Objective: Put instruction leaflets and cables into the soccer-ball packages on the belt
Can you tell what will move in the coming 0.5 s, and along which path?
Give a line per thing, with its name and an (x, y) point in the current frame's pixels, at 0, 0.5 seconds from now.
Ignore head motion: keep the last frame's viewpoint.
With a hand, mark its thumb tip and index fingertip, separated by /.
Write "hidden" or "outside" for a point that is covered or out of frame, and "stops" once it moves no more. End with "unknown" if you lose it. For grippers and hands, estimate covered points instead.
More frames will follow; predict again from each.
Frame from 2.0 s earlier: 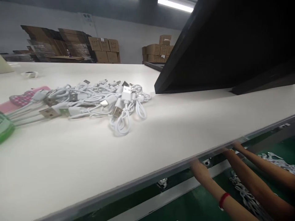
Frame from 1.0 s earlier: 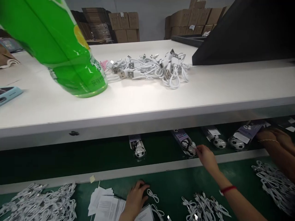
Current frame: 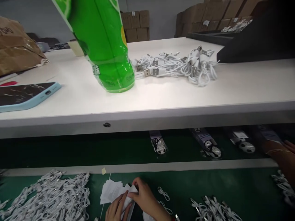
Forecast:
left hand: (128, 206)/(128, 193) (158, 196)/(167, 190)

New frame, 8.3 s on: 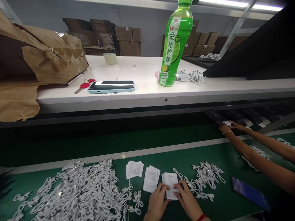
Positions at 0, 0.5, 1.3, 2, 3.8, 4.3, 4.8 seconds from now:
small bunch of white USB cables: (205, 178) (205, 178) (201, 175) (189, 184) hidden hidden hidden
coiled white USB cable: hidden hidden hidden hidden (188, 170) (172, 166) hidden
left hand: (166, 201)/(169, 192) (165, 200)/(167, 198) (207, 220)/(206, 201) (199, 199)/(190, 177) unknown
right hand: (177, 192)/(173, 189) (177, 194)/(173, 193) (210, 172)/(214, 168) (194, 175)/(193, 172) (189, 165)/(190, 163) (170, 170)/(168, 163) (158, 190)/(153, 189)

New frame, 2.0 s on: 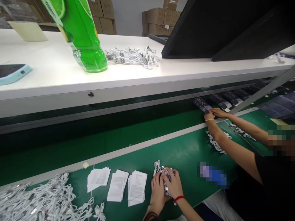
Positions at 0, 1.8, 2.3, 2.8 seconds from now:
coiled white USB cable: hidden (159, 169) (137, 172) hidden
right hand: (165, 173)/(165, 168) (160, 164)/(162, 160) (134, 177)/(134, 169) (115, 210)/(111, 208)

